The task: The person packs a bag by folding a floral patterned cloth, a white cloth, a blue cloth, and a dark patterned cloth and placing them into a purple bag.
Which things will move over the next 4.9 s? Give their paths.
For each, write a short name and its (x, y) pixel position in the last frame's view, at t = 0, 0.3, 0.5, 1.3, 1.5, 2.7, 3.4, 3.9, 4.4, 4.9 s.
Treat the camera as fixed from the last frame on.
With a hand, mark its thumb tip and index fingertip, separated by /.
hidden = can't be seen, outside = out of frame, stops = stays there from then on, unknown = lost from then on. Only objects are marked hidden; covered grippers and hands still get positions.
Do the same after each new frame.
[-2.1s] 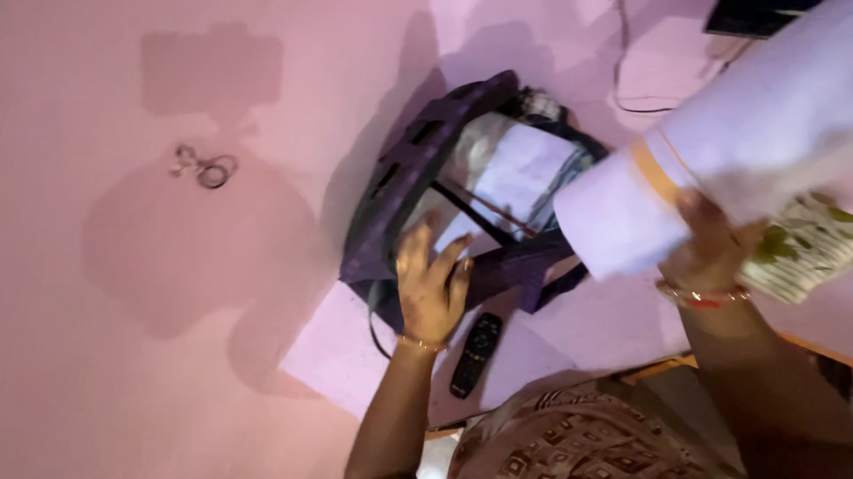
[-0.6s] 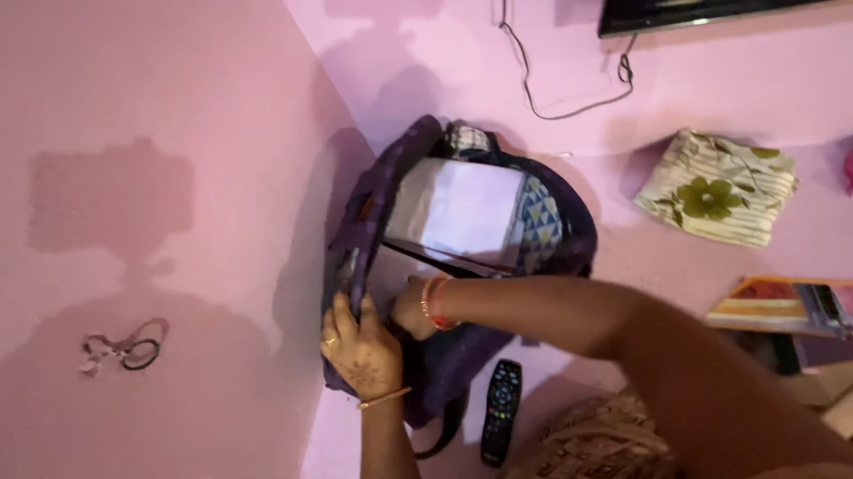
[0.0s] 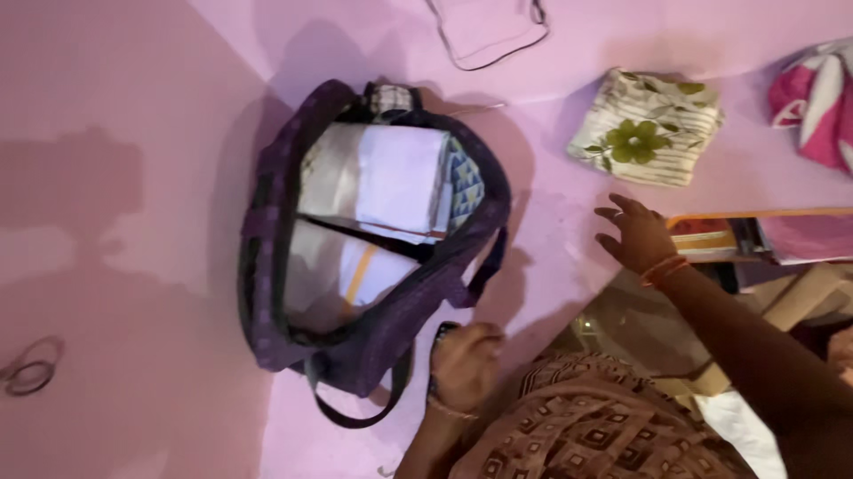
green and white floral cloth: (646, 129) (646, 129) (642, 148) (572, 231) (569, 239) (567, 245) (586, 241) (598, 242) (571, 229) (565, 181)
left hand: (489, 344)/(495, 337) (572, 316)/(565, 276) (587, 317)/(552, 263) (530, 298)/(496, 273) (534, 300)/(501, 276) (511, 304)/(488, 280) (565, 272)/(546, 223) (557, 244)/(570, 209) (537, 267)/(518, 229) (525, 181)/(525, 173)
right hand: (597, 239)/(595, 213) (627, 224)/(642, 191) (667, 173)/(706, 155) (549, 324)/(538, 307) (591, 245)/(590, 239) (602, 228)/(599, 182) (624, 239)/(617, 233) (638, 259)/(626, 248) (627, 225)/(618, 206) (630, 177)/(624, 163)

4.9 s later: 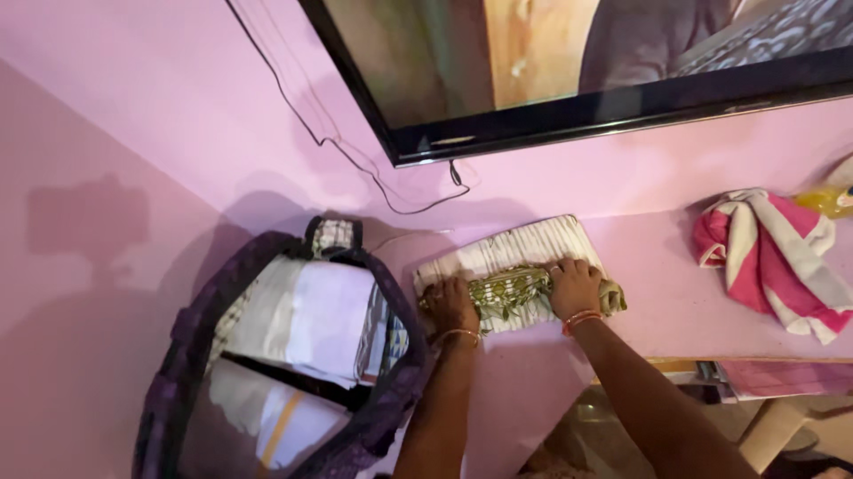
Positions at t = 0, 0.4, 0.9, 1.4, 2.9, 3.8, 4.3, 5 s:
green and white floral cloth: (513, 277) (520, 266) (513, 298) (508, 321) (531, 336) (573, 326) (550, 320) (542, 321)
left hand: (462, 288)/(461, 281) (472, 315)/(471, 301) (493, 416)/(478, 378) (498, 372)/(492, 335) (453, 304)/(447, 299) (464, 415)/(449, 400) (435, 331)/(411, 311) (469, 359)/(445, 331)
right hand: (557, 279)/(550, 267) (575, 299)/(567, 282) (588, 367)/(564, 338) (552, 303)/(548, 283) (559, 336)/(563, 306) (580, 264)/(584, 238) (589, 350)/(599, 315) (666, 297)/(684, 284)

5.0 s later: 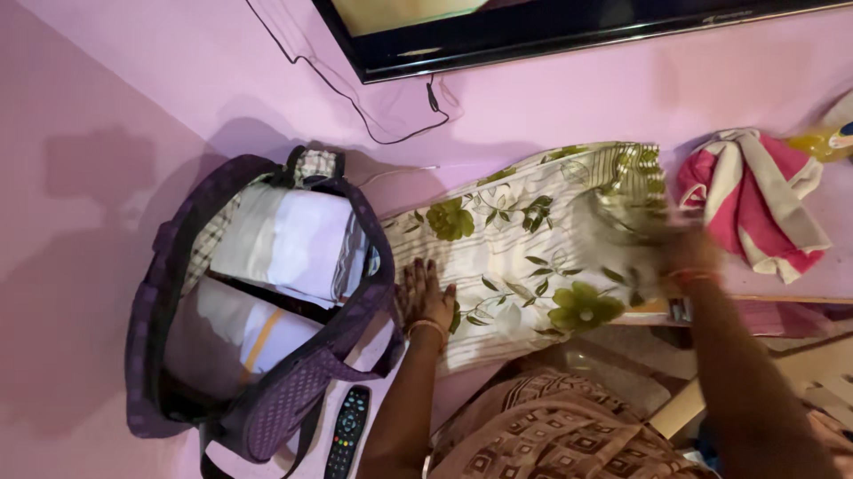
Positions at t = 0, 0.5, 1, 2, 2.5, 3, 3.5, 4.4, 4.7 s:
green and white floral cloth: (526, 253) (530, 248) (500, 251) (499, 253) (491, 245) (494, 251) (496, 244) (459, 253) (456, 269)
left hand: (452, 287)/(429, 259) (455, 287)/(431, 259) (455, 286)/(432, 261) (452, 290)/(434, 262) (455, 287)/(432, 261) (455, 288)/(433, 261) (457, 313)/(429, 285) (468, 364)/(456, 339) (461, 369)/(453, 353)
right hand: (651, 233)/(671, 220) (652, 258)/(682, 245) (540, 278)/(542, 258) (498, 196)/(514, 182) (504, 272)/(507, 252) (522, 345)/(516, 320) (524, 305)/(507, 283) (484, 292)/(473, 275) (463, 354)/(445, 332)

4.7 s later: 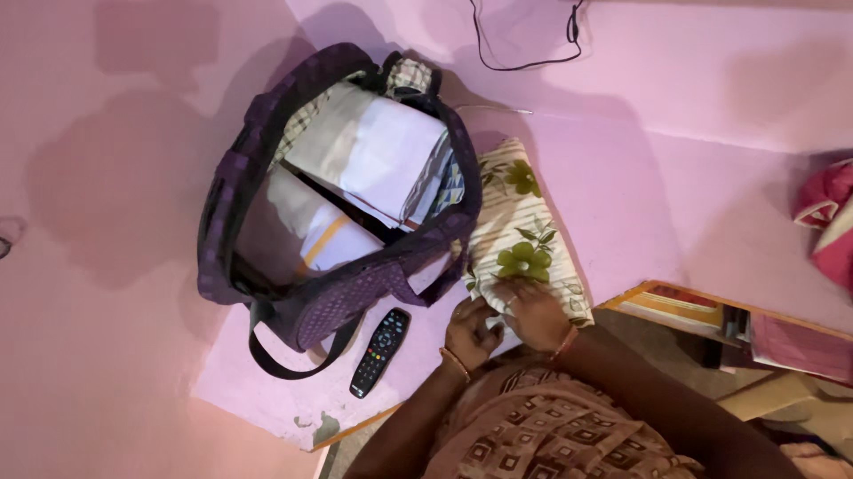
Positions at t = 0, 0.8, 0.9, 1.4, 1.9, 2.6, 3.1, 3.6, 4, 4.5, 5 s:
green and white floral cloth: (522, 233) (530, 234) (523, 235) (650, 325) (617, 215) (585, 229) (558, 230) (544, 238) stops
left hand: (497, 329)/(494, 312) (496, 329)/(498, 297) (501, 325)/(497, 287) (542, 337)/(550, 323) (552, 208)/(559, 182) (592, 266)/(605, 226) (574, 289)/(585, 265) (535, 320)/(551, 306) (535, 258)/(532, 240) (536, 248)/(500, 213) (521, 244)/(524, 245)
right hand: (504, 316)/(493, 290) (522, 293)/(514, 272) (544, 289)/(535, 267) (695, 337)/(704, 309) (693, 191)/(721, 179) (610, 238)/(622, 207) (535, 227)/(542, 214) (518, 226)/(541, 206) (549, 245)/(543, 226) (567, 265)/(553, 248) (571, 262)/(557, 246)

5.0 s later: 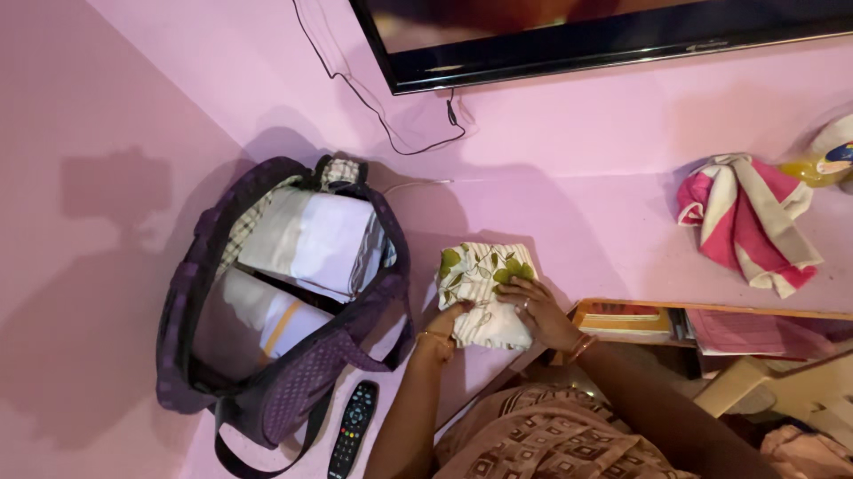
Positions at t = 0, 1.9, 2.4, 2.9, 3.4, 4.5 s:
green and white floral cloth: (486, 295) (379, 200) (295, 217) (325, 248) (368, 245) (320, 239)
purple bag: (283, 299) (283, 299) (293, 290) (309, 295) (312, 295) (336, 288)
left hand: (470, 305)/(474, 304) (435, 397)/(437, 379) (234, 292)/(233, 274) (206, 261)/(210, 233) (303, 297)/(301, 272) (358, 261)/(338, 201)
right hand: (516, 310)/(500, 299) (433, 223)/(420, 185) (338, 223)/(299, 221) (318, 274)/(293, 227) (315, 224)/(308, 200) (357, 192)/(379, 201)

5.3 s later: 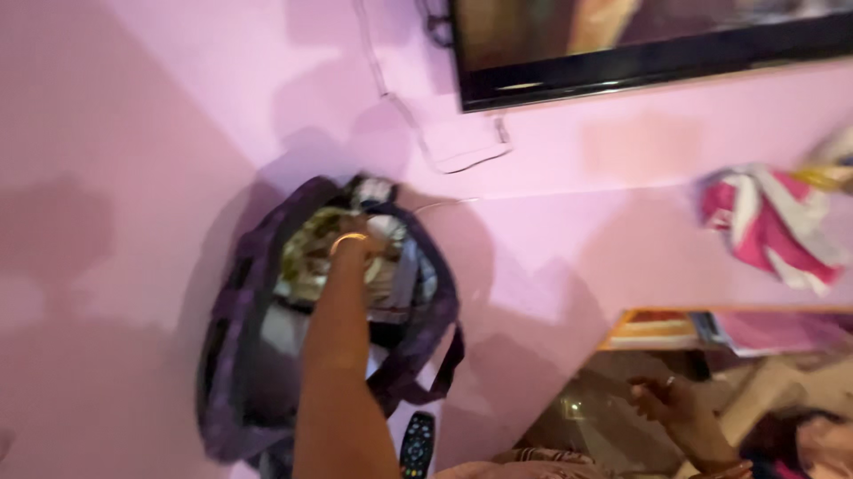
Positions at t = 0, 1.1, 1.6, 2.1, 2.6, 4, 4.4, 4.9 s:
green and white floral cloth: (333, 259) (359, 244) stops
stack of folded white, blue and dark cloths: hidden outside outside outside outside (708, 212) (685, 218) (689, 218)
left hand: (389, 256)/(360, 212) (565, 422)/(589, 380) (598, 358)/(609, 318) (601, 339)/(600, 314) (604, 330)/(604, 311) (606, 358)/(606, 329) (601, 347)/(599, 340) (602, 341)/(602, 326)
right hand: (640, 394)/(632, 383) (661, 475)/(656, 456) outside outside outside (764, 239)/(794, 236) (715, 210)/(741, 191) (712, 221)/(744, 217)

